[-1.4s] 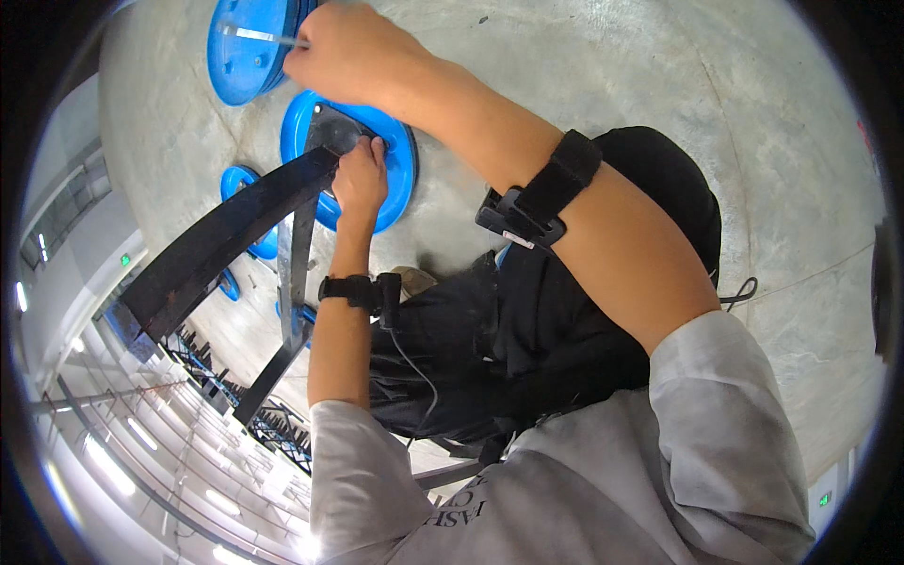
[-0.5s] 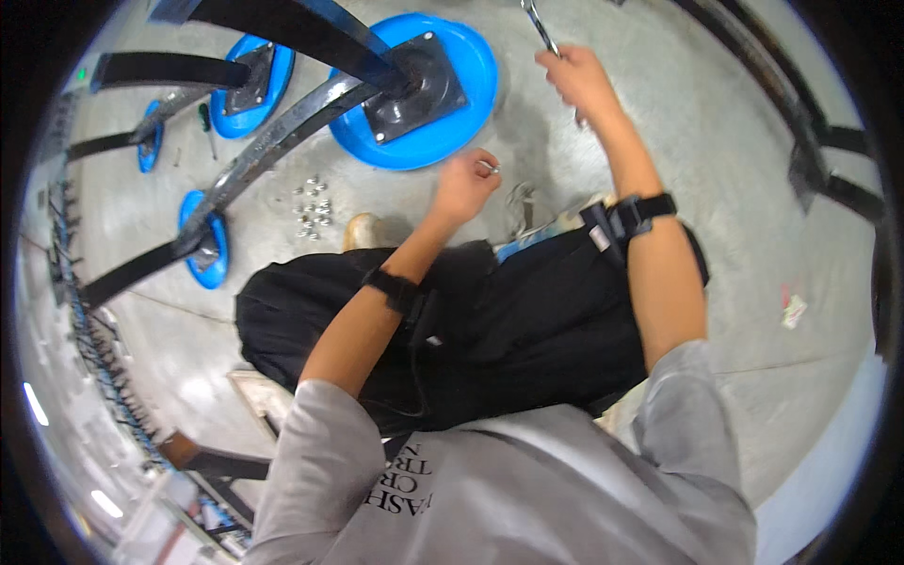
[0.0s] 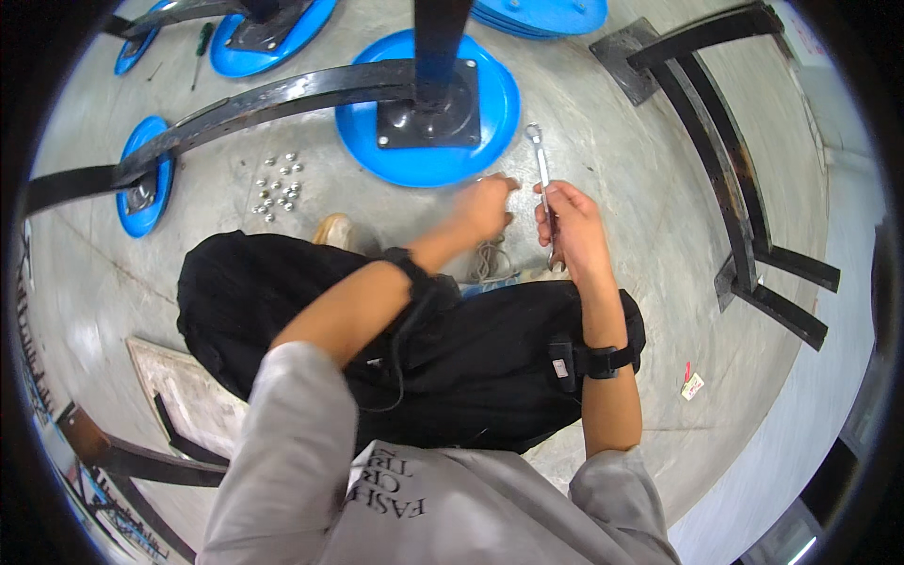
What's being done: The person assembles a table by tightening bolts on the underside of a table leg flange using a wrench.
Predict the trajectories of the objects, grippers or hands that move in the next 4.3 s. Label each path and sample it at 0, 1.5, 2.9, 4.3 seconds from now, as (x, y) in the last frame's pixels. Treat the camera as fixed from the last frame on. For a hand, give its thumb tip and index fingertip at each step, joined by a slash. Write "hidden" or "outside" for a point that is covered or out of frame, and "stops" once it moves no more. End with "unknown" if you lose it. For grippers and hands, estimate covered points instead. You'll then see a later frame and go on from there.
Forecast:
silver combination wrench: (545, 195) (411, 186) (400, 190) (412, 188)
left hand: (505, 211)/(508, 194) (335, 90)/(331, 79) (340, 86)/(339, 63) (344, 99)/(353, 62)
right hand: (551, 191)/(535, 196) (413, 194)/(410, 203) (399, 186)/(397, 205) (420, 219)/(426, 192)

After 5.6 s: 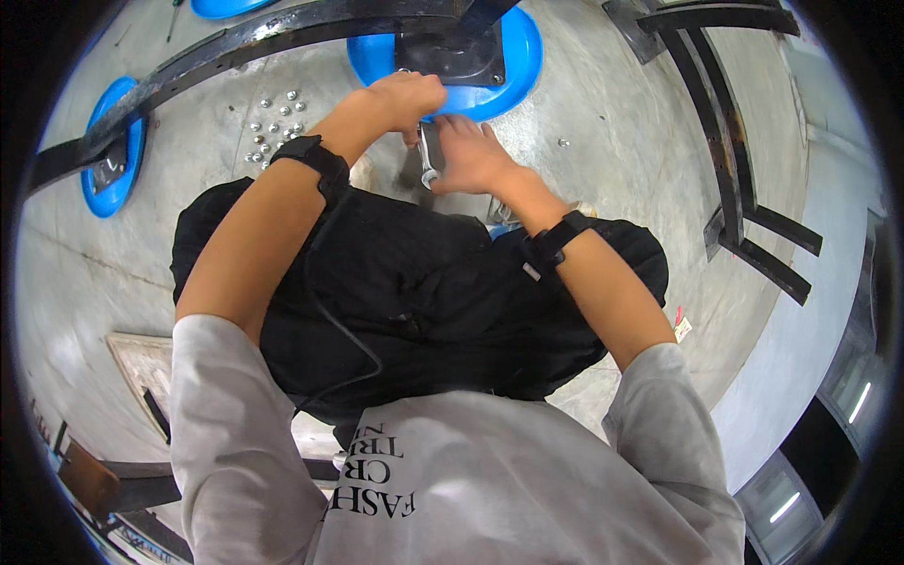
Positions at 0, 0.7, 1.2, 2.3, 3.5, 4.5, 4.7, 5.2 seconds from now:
silver combination wrench: (421, 136) (421, 134) (441, 128) (464, 119) (407, 136) (454, 130) (451, 141) (421, 131)
left hand: (404, 142)/(420, 115) (367, 28)/outside (358, 42)/(352, 12) (449, 105)/(459, 133) (377, 33)/outside outside outside outside/(389, 2)
right hand: (438, 188)/(441, 121) (442, 174)/(450, 127) (459, 175)/(446, 126) (502, 138)/(482, 142) (412, 145)/(398, 161) (479, 142)/(492, 156) (469, 164)/(464, 175) (429, 146)/(423, 160)

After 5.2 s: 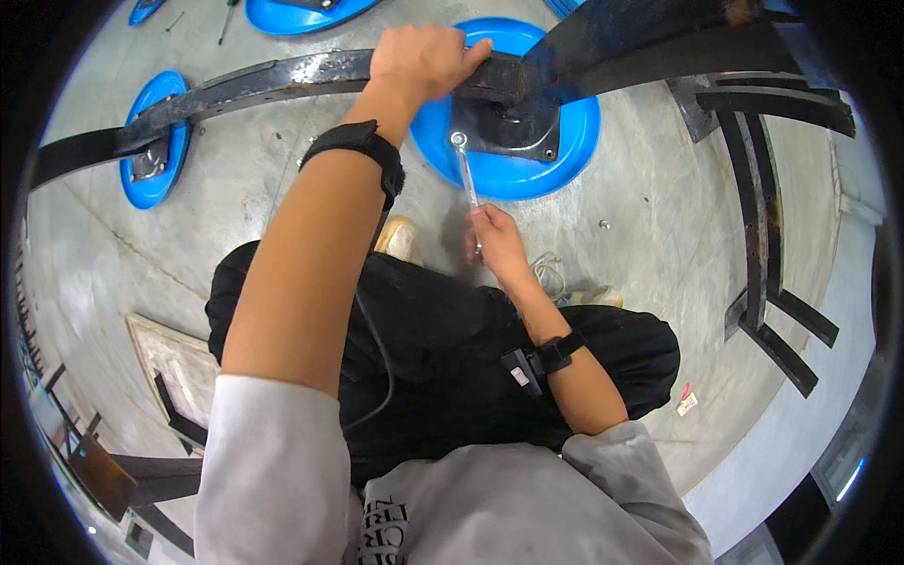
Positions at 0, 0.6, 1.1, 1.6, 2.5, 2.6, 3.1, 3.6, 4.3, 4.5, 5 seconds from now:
silver combination wrench: (470, 192) (503, 169) (483, 182) (464, 202) (481, 193) (480, 200) (464, 201) (513, 170) (510, 180) (490, 196) (462, 185)
left hand: (487, 48)/(457, 49) (481, 48)/(458, 43) (432, 147)/(424, 141) (452, 242)/(460, 186) (473, 251)/(477, 180) (474, 254)/(476, 185) (464, 249)/(465, 193) (489, 217)/(490, 162) (478, 349)/(459, 302) (477, 332)/(462, 291) (456, 273)/(449, 247)
right hand: (476, 210)/(467, 221) (521, 186)/(529, 204) (494, 203)/(486, 219) (468, 220)/(452, 231) (489, 215)/(486, 229) (485, 218)/(481, 232) (468, 229)/(452, 232) (538, 190)/(536, 197) (528, 205)/(515, 217) (496, 215)/(486, 219) (460, 206)/(450, 211)

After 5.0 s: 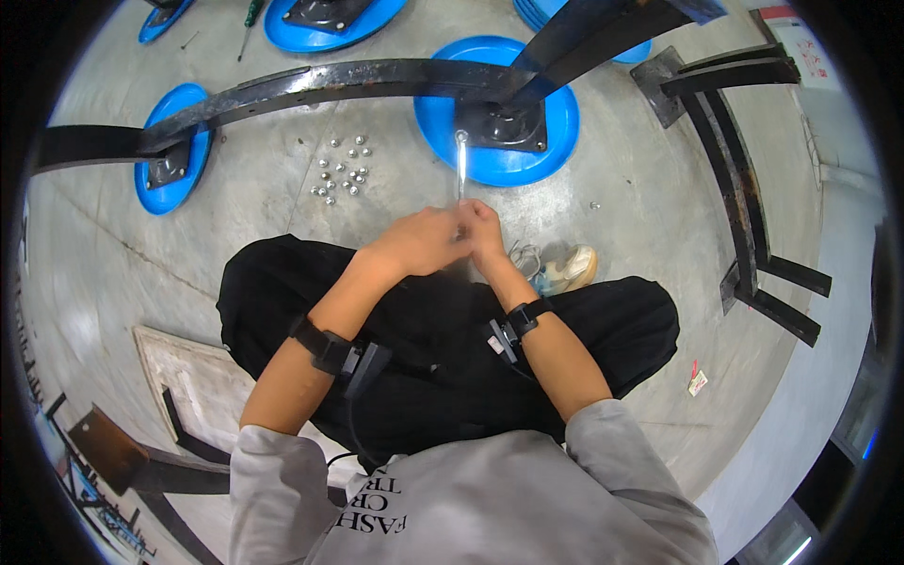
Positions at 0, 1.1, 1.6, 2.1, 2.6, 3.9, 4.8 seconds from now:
silver combination wrench: (462, 184) (499, 170) (473, 190) (482, 189) (511, 153) (469, 194) (493, 150)
left hand: (467, 250)/(457, 232) (488, 223)/(483, 179) (466, 223)/(468, 168) (455, 196)/(459, 164) (474, 147)/(482, 127) (456, 204)/(465, 167) (480, 169)/(486, 129)
right hand: (461, 203)/(453, 209) (512, 193)/(514, 201) (480, 210)/(480, 221) (493, 202)/(486, 216) (540, 152)/(532, 167) (471, 214)/(466, 221) (520, 165)/(519, 181)

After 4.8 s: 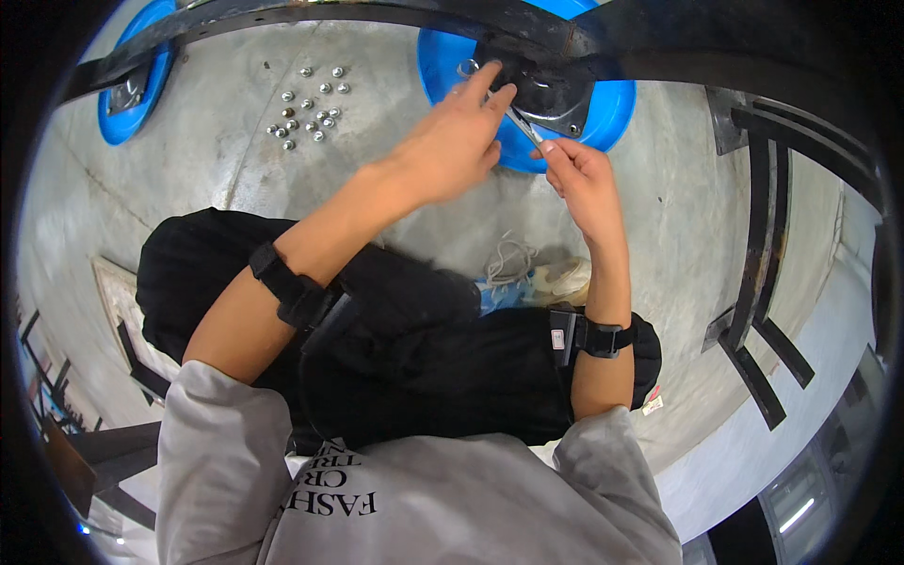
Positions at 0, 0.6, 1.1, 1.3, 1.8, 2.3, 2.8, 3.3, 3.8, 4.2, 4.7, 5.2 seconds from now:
silver combination wrench: (517, 119) (522, 111) (504, 118) (502, 117) (502, 121) (491, 141) (480, 163) (536, 112) (475, 163) (465, 163) (508, 145) (477, 162)
left hand: (493, 139)/(516, 90) (485, 265)/(453, 254) (501, 273)/(478, 278) (489, 267)/(461, 273) (455, 284)/(446, 278) (467, 183)/(481, 134) (465, 175)/(471, 126) (500, 158)/(515, 100) (476, 153)/(478, 121) (474, 149)/(471, 124) (492, 167)/(487, 127) (476, 135)/(483, 114)
right hand: (547, 148)/(539, 164) (548, 146)/(535, 155) (530, 148)/(525, 152) (527, 147)/(520, 147) (526, 149)/(524, 152) (509, 172)/(502, 184) (481, 187)/(467, 198) (566, 153)/(562, 162) (472, 188)/(461, 196) (459, 191)/(447, 195) (520, 173)/(521, 178) (477, 181)/(463, 187)

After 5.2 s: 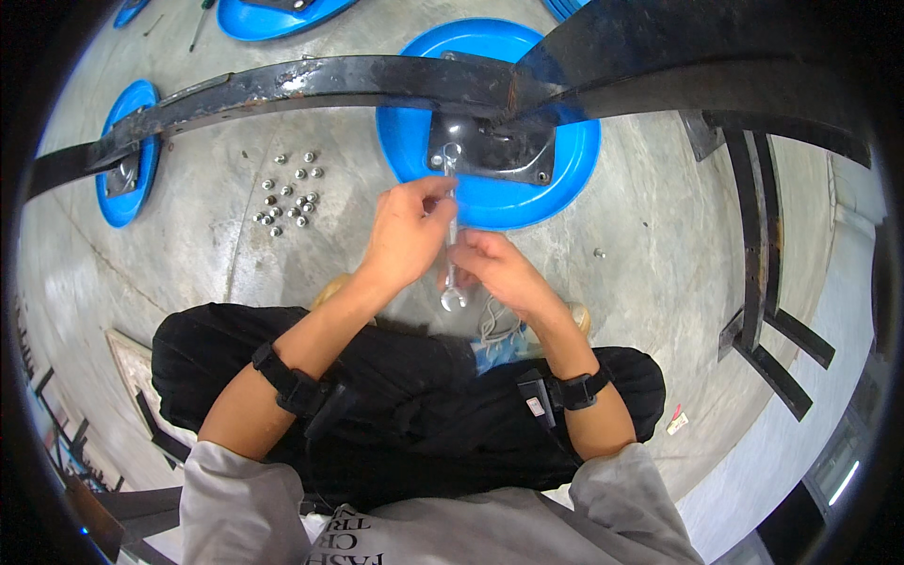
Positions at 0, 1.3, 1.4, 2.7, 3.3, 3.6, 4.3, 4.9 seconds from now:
silver combination wrench: (452, 229) (442, 230) (444, 230) (448, 232) (447, 232) (442, 229) (438, 229) (481, 188)
left hand: (446, 203)/(452, 179) (449, 210)/(437, 181) (447, 210)/(437, 180) (461, 215)/(454, 190) (458, 213)/(443, 182) (459, 215)/(440, 177) (457, 216)/(438, 169) (473, 210)/(458, 158)
right hand: (455, 248)/(444, 255) (441, 253)/(422, 261) (443, 252)/(424, 259) (449, 260)/(440, 257) (446, 254)/(435, 258) (443, 255)/(432, 253) (429, 265)/(420, 255) (504, 211)/(509, 227)

